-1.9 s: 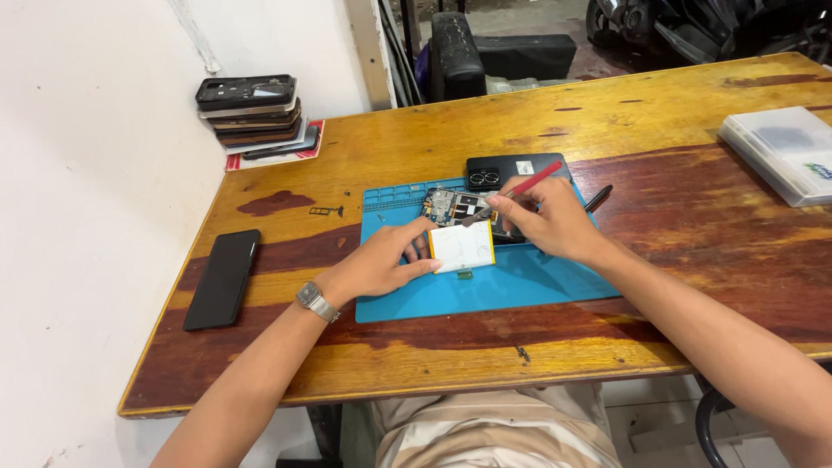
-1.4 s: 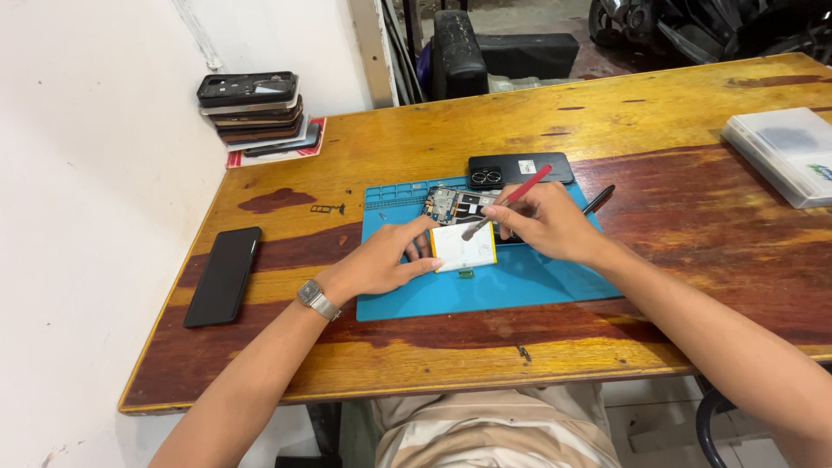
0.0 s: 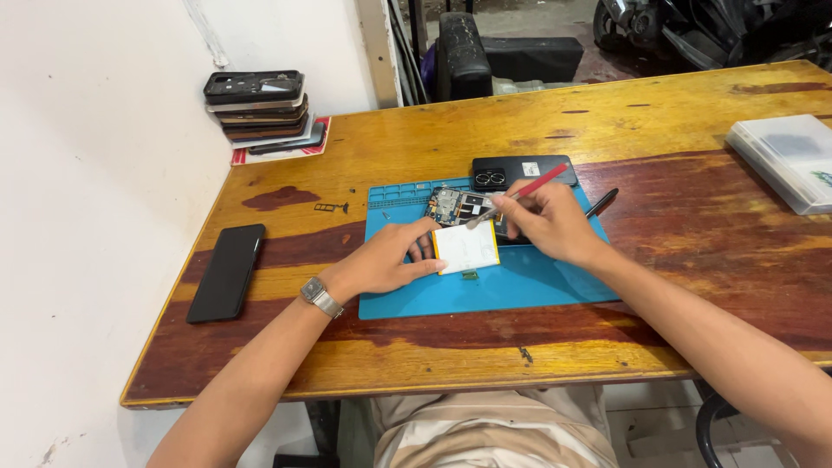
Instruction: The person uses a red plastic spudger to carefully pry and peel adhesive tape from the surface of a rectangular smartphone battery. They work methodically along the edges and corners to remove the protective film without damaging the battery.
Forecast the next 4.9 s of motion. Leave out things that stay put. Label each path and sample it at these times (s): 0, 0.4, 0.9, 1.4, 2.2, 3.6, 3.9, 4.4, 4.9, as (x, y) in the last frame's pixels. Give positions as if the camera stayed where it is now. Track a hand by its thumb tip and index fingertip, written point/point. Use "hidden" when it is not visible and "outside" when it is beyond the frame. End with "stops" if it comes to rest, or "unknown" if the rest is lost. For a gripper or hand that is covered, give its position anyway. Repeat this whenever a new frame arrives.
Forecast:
red spudger with metal tip: (519, 194) (513, 194) (514, 200) (505, 209) (517, 194) (506, 204) stops
left hand: (443, 265)/(443, 240) (443, 266)/(437, 247) (444, 267)/(446, 228) (452, 252)/(446, 256) (448, 249)/(453, 222) (447, 276)/(454, 220) stops
right hand: (498, 200)/(499, 214) (494, 202)/(496, 217) (496, 203)/(493, 221) (483, 216)/(486, 232) (498, 201)/(505, 219) (484, 215)/(489, 226) (482, 212)/(489, 225) (481, 217)/(488, 227) (479, 218)/(487, 225)

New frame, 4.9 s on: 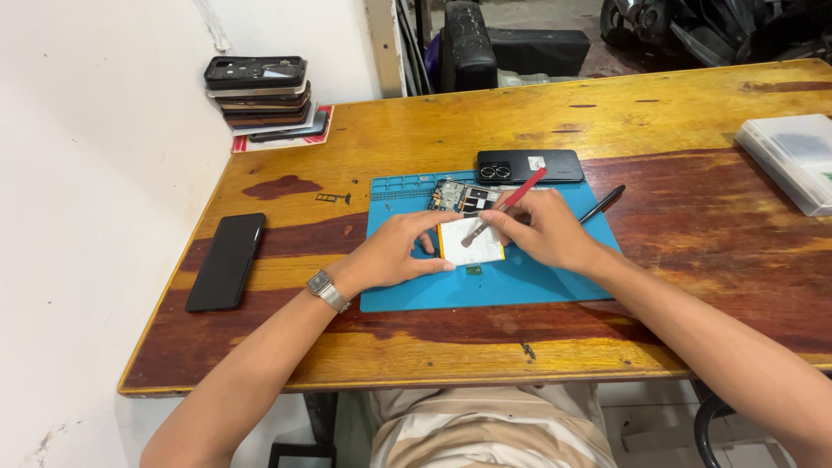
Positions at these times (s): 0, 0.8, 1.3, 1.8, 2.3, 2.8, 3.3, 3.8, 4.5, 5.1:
red spudger with metal tip: (506, 205) (507, 200) (510, 198) (522, 181) (507, 211) (509, 234) (503, 239) stops
right hand: (484, 216)/(492, 224) (487, 210)/(491, 215) (491, 209)/(491, 213) (516, 190)/(513, 205) (498, 220)/(505, 225) (504, 239)/(501, 238) (495, 241)/(512, 250) (492, 244)/(505, 247) (492, 246)/(510, 253) (493, 243)/(512, 251)

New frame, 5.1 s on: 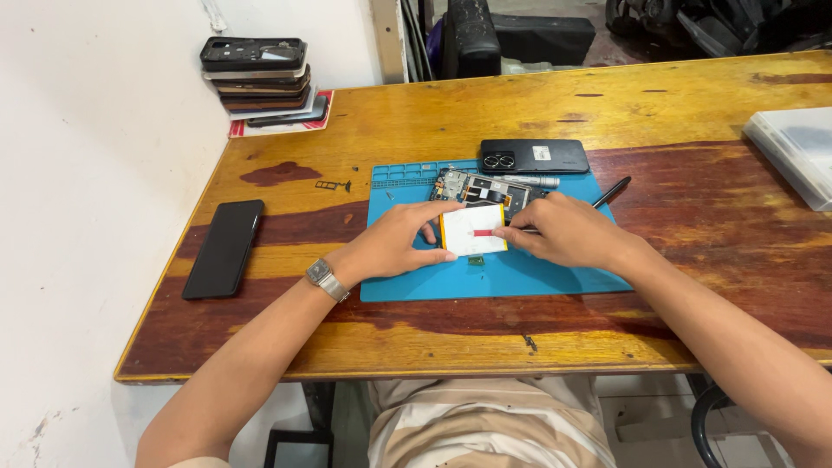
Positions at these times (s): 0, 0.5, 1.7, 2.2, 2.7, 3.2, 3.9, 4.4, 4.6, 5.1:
red spudger with metal tip: (508, 231) (508, 233) (517, 226) (505, 197) (511, 199) (511, 194) (503, 204) (499, 205) (498, 201) (485, 213)
right hand: (499, 234)/(518, 243) (500, 237)/(520, 246) (512, 230)/(529, 235) (503, 214)/(495, 211) (504, 201)/(498, 204) (503, 194)/(498, 199) (497, 207)/(504, 215) (494, 207)/(499, 213) (491, 206)/(492, 206) (480, 219)/(485, 218)

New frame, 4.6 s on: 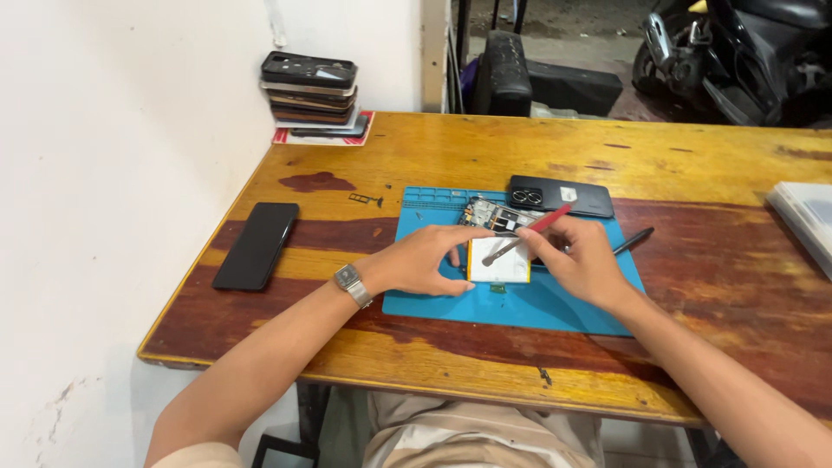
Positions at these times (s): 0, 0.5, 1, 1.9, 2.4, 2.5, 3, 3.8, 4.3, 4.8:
red spudger with metal tip: (529, 233) (515, 243) (510, 241) (514, 243) (512, 250) (510, 253) (511, 250) (513, 248) stops
left hand: (468, 292)/(492, 233) (467, 296)/(491, 238) (465, 297)/(488, 234) (469, 309)/(490, 236) (470, 306)/(488, 233) (470, 306)/(490, 234) (471, 306)/(491, 234) (470, 275)/(486, 238) stops
right hand: (523, 237)/(522, 237) (510, 248)/(514, 248) (504, 245)/(507, 243) (509, 251)/(513, 249) (507, 257)/(510, 255) (503, 262)/(507, 257) (507, 257)/(511, 254) (494, 277)/(492, 269) stops

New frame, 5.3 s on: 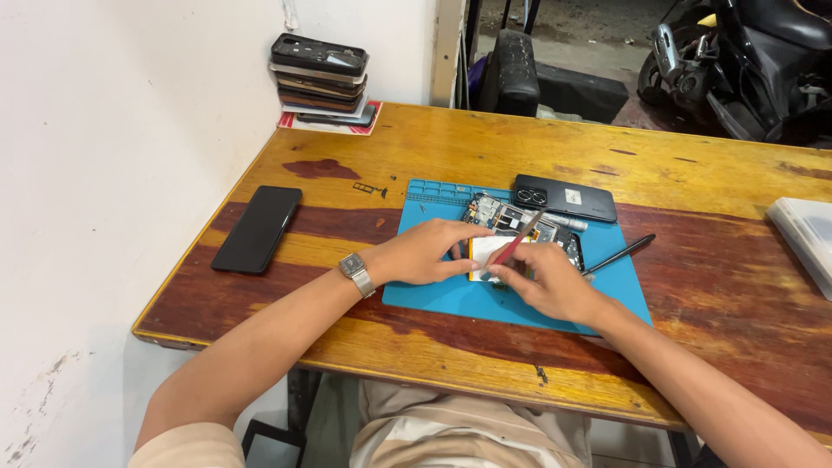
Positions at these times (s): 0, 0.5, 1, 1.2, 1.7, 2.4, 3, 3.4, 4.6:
white phone battery with yellow edges: (499, 259) (498, 260) (499, 260) (499, 260) (488, 239) (462, 242) (469, 248) (483, 257) (493, 263)
red spudger with metal tip: (512, 244) (517, 241) (519, 240) (527, 245) (568, 227) (560, 230) (544, 251) (540, 255) (536, 259)
left hand: (474, 269)/(490, 231) (477, 271)/(492, 232) (473, 280)/(491, 232) (474, 280)/(494, 233) (469, 218)/(475, 197) (481, 243)/(476, 229) (482, 246)/(474, 233) (494, 254)/(493, 250) (504, 268)/(510, 244)
right hand: (492, 271)/(490, 265) (496, 266)/(493, 260) (501, 267)/(496, 260) (508, 265)/(498, 257) (559, 229)/(553, 183) (554, 222)/(538, 220) (530, 252)/(523, 251) (524, 251)/(520, 250) (520, 255)/(526, 272)

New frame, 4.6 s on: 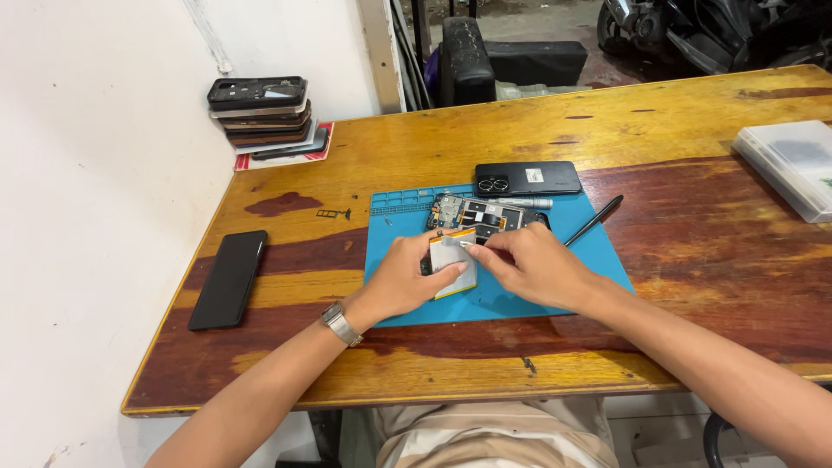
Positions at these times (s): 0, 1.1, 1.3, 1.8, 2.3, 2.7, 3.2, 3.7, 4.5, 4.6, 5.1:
white phone battery with yellow edges: (452, 264) (468, 269) (472, 270) (471, 269) (472, 268) (472, 269) (469, 267) stops
red spudger with metal tip: (494, 251) (498, 256) (496, 261) (497, 257) (499, 257) (500, 259) (504, 267) (514, 252) (504, 260) stops
left hand: (463, 268)/(466, 242) (461, 277)/(459, 264) (468, 275)/(464, 268) (465, 275)/(453, 274) (466, 277)/(454, 276) (466, 278)/(449, 276) (464, 289)/(460, 267) (463, 287)/(458, 264) stops
right hand: (476, 251)/(488, 265) (474, 262)/(508, 274) (468, 265)/(495, 269) (469, 260)/(508, 271) (471, 262)/(517, 276) (470, 262)/(515, 277) (475, 270)/(517, 274) (483, 262)/(522, 266) (474, 267)/(515, 274) stops

